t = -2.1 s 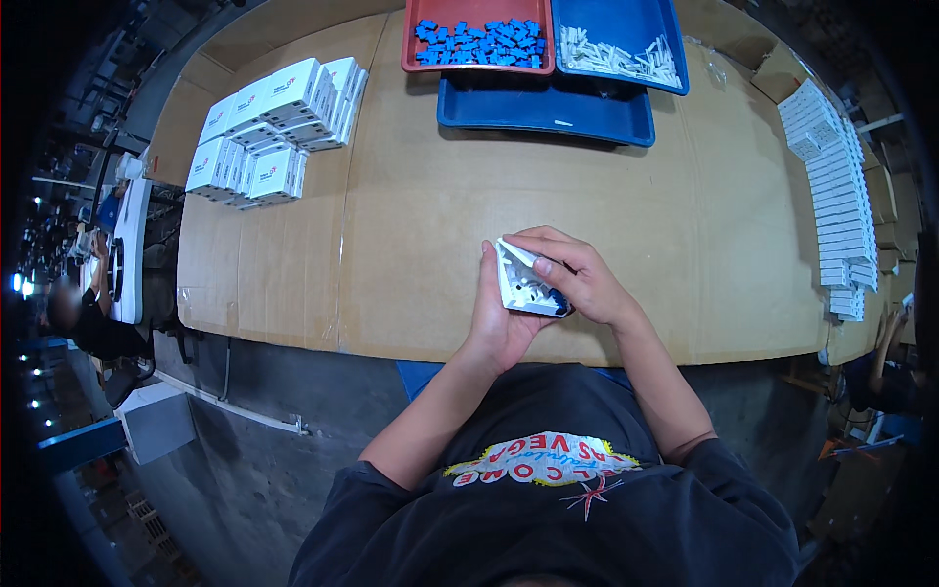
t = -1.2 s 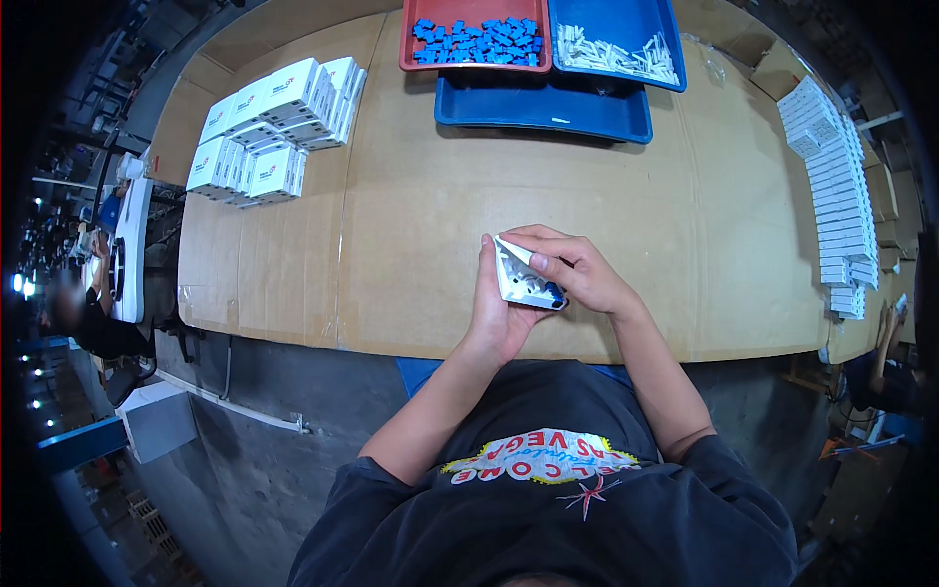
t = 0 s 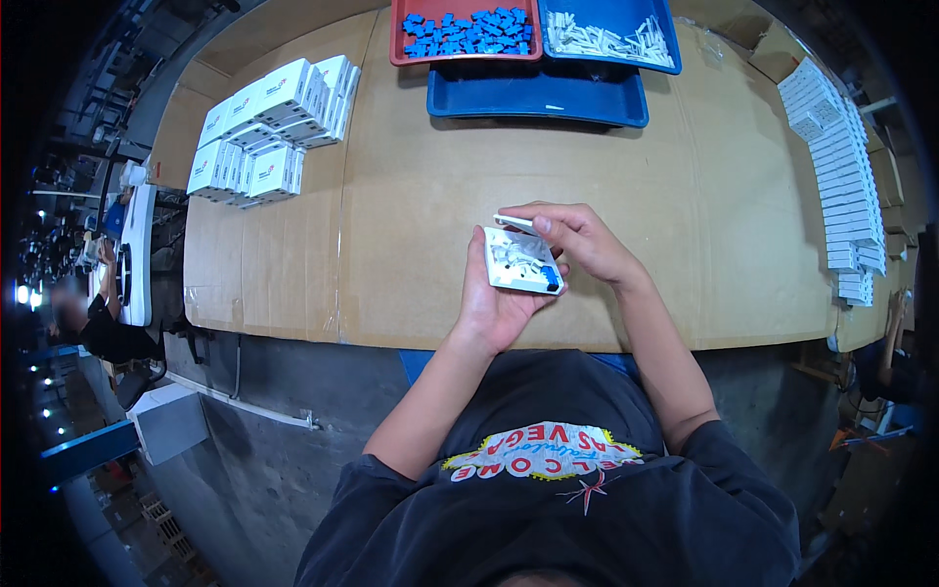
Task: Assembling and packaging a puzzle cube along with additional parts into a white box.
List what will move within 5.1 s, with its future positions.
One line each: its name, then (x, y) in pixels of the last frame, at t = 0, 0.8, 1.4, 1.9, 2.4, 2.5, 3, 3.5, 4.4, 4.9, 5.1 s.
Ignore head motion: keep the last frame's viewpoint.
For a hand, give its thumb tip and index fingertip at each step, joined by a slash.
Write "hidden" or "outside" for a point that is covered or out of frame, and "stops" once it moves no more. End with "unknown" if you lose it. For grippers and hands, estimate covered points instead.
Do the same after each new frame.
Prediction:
small white screwdriver: (516, 222) (516, 229) (514, 232) (509, 235) (525, 230) (527, 229) (521, 239) stops
left hand: (477, 231)/(536, 227) (485, 226)/(539, 224) (488, 224)/(540, 227) (487, 224)/(537, 223) (496, 226)/(545, 225) (497, 228)/(545, 225) (491, 227)/(539, 225) (501, 219)/(545, 224) stops
right hand: (533, 221)/(506, 224) (526, 229)/(505, 232) (521, 233)/(505, 236) (515, 240)/(499, 234) (535, 230)/(514, 230) (537, 227)/(516, 226) (530, 246)/(511, 230) (534, 236)/(516, 228) (545, 229)/(520, 224) (539, 240)/(522, 224) (537, 239)/(518, 229)

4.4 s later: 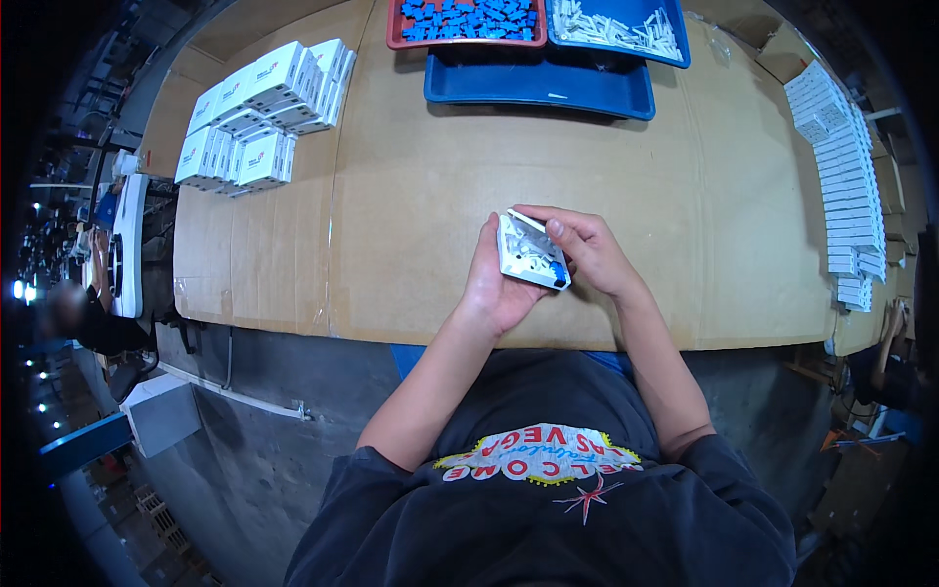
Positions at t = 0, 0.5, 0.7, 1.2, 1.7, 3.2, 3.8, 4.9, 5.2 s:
white plastic accessory case: (531, 254) (535, 259) (531, 255) (532, 259) (536, 261) hidden (546, 252) (545, 267) (544, 269)
small white screwdriver: (531, 222) (531, 229) (528, 227) (529, 229) (529, 227) (530, 234) (550, 213) (540, 235) (532, 239)
right hand: (547, 220)/(519, 215) (540, 231)/(522, 214) (537, 231)/(517, 220) (536, 248)/(517, 220) (538, 236)/(516, 226) (539, 245)/(519, 231) (568, 220)/(538, 205) (551, 241)/(527, 230) (538, 247)/(518, 231)

